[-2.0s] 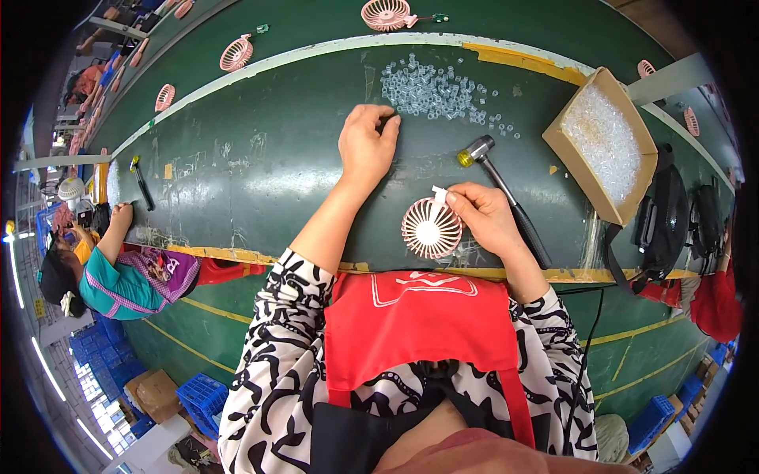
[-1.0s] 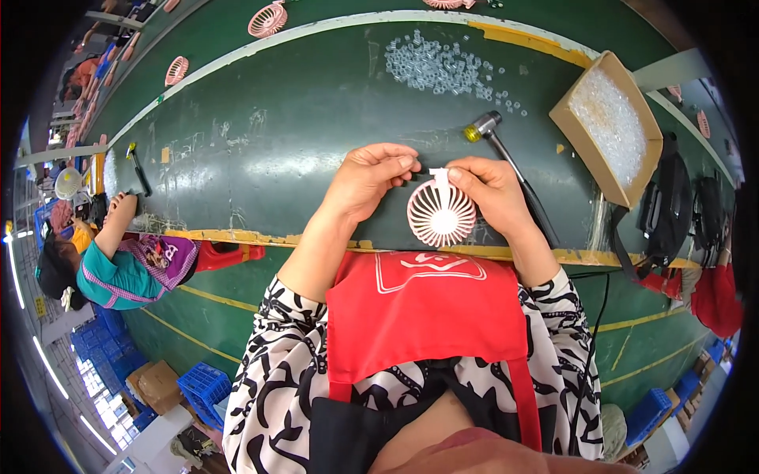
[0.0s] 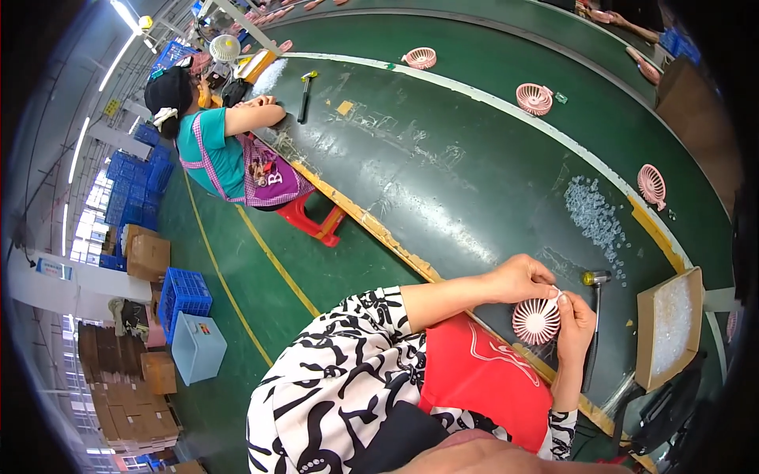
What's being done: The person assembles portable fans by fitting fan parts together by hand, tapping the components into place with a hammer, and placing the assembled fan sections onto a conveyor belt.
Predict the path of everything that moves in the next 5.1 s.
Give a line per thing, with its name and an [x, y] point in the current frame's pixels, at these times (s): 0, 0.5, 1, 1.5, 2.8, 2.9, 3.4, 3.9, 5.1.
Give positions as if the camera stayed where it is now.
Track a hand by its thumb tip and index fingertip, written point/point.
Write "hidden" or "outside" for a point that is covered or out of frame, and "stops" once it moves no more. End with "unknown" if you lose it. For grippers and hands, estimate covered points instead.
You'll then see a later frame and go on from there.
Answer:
pink fan grille with wired circuit board: [536, 320] [570, 245] [600, 238] [680, 172] [687, 198] stops
pink fan grille with wired circuit board: [651, 185] [651, 185] [651, 185] [651, 185] [659, 135] [629, 117] [523, 152] [549, 252] [556, 249]
pink fan grille with wired circuit board: [534, 98] [534, 98] [534, 98] [534, 98] [626, 160] [589, 146] [475, 152] [481, 147] [481, 147]
left hand: [554, 292]/[549, 290] [538, 267]/[549, 260] [553, 256]/[563, 248] [638, 170]/[641, 159] [612, 154]/[607, 145] [575, 140]/[569, 132] [497, 184]/[484, 163] [507, 273]/[519, 254] [529, 274]/[543, 251]
right hand: [561, 298]/[556, 295] [558, 292]/[564, 285] [568, 288]/[578, 275] [550, 288]/[553, 280] [561, 286]/[563, 278] [558, 283]/[560, 276] [570, 285]/[569, 279] [570, 276]/[571, 271] [536, 283]/[533, 280]

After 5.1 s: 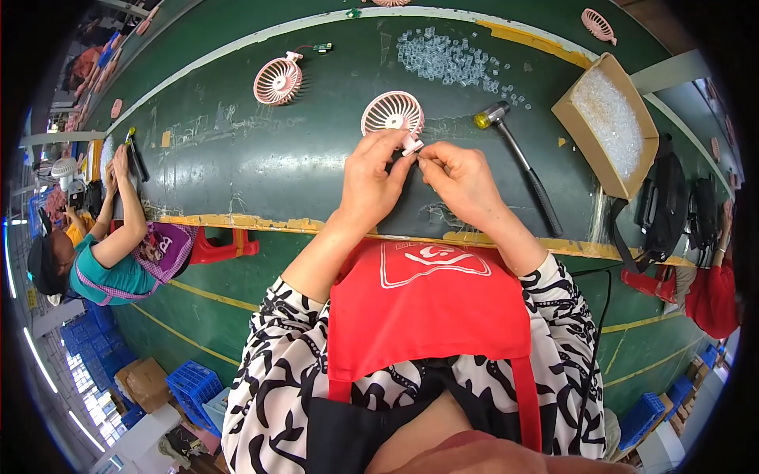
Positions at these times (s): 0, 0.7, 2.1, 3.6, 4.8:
pink fan grille with wired circuit board: [393, 120] [414, 188] [418, 158] [460, 183] [453, 207]
yellow-tipped hammer with black handle: [521, 162] [521, 162] [469, 145] [523, 167] [523, 167]
left hand: [411, 159]/[408, 128] [413, 151]/[418, 155] [438, 185]/[401, 125] [440, 96]/[438, 90] [424, 156]/[430, 148]
right hand: [423, 163]/[420, 161] [441, 164]/[437, 154] [471, 164]/[475, 143] [476, 166]/[474, 163] [456, 168]/[447, 173]

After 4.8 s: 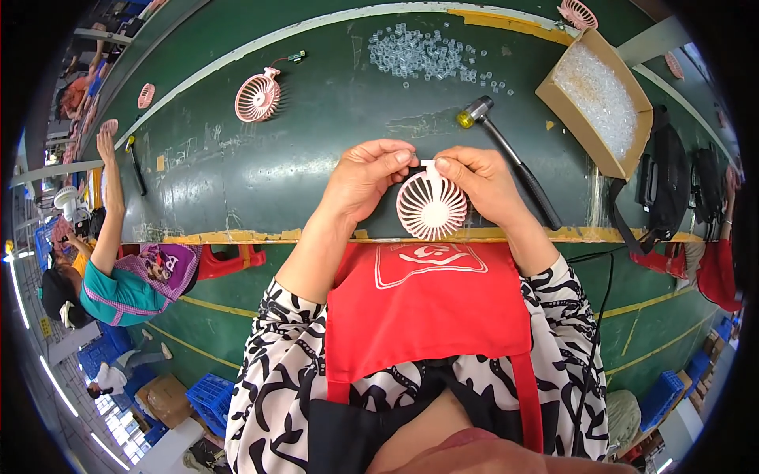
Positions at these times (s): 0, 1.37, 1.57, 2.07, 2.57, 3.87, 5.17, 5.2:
pink fan grille with wired circuit board: [432, 205] [284, 6] outside stops
pink fan grille with wired circuit board: [257, 97] [257, 97] [257, 97] [303, 95] [350, 125] [359, 124] [400, 163] [397, 162]
left hand: [404, 155]/[411, 146] [325, 20]/[313, 7] [305, 45]/[288, 42] [317, 118]/[315, 113] [376, 162]/[363, 146] [380, 156]/[375, 134] [410, 118]/[400, 126] [407, 117]/[396, 122]
right hand: [438, 163]/[431, 170] [445, 145]/[442, 139] [449, 147]/[446, 142] [451, 142]/[447, 136] [409, 150]/[398, 120] [399, 163]/[396, 162] [503, 155]/[512, 148] [505, 158]/[515, 152]

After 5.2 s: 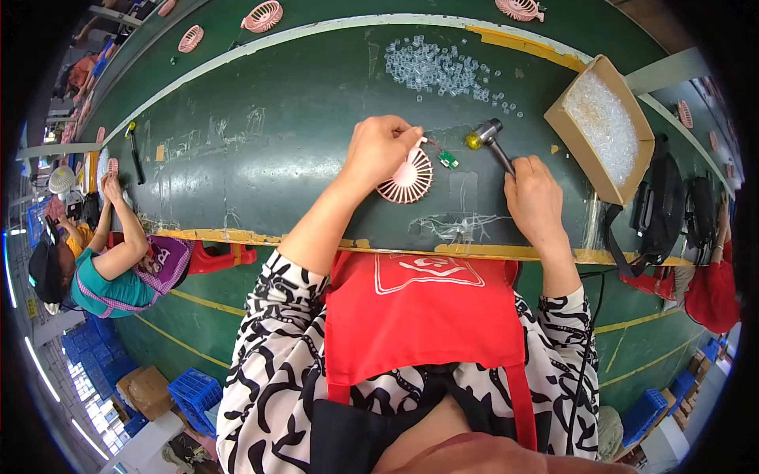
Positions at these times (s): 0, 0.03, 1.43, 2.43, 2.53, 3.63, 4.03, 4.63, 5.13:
pink fan grille with wired circuit board: [406, 175] [403, 174] [402, 186] [434, 195] [433, 196] [428, 222] [378, 139] outside outside
pink fan grille with wired circuit board: [263, 17] [263, 17] [263, 17] [263, 17] [263, 17] [263, 17] [263, 17] outside [397, 9]
left hand: [418, 132]/[408, 138] [416, 130]/[404, 134] [426, 205]/[385, 145] [417, 126]/[413, 128] [412, 143]/[414, 142] [423, 179]/[429, 176] [375, 117]/[382, 120] [444, 8]/outside [419, 30]/[409, 37]
right hand: [506, 175]/[516, 168] [508, 177]/[518, 172] [451, 164]/[453, 151] [452, 172]/[448, 169] [452, 171]/[445, 170] [437, 177]/[433, 185] [418, 142]/[418, 135] [405, 156]/[404, 151] [435, 138]/[426, 133]

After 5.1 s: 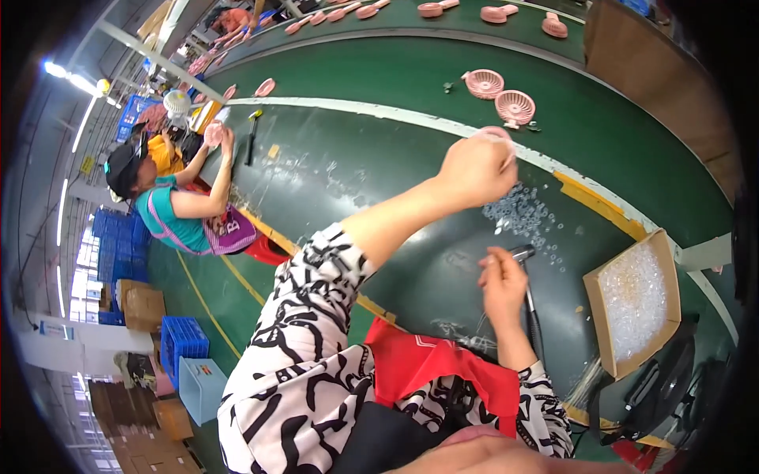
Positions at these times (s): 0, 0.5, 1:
pink fan grille with wired circuit board: [498, 145] [420, 248] [425, 248]
left hand: [511, 166]/[502, 169] [411, 270]/[425, 253] [440, 275]/[442, 258]
right hand: [490, 259]/[485, 252] [490, 245]/[487, 238] [450, 278]/[459, 268]

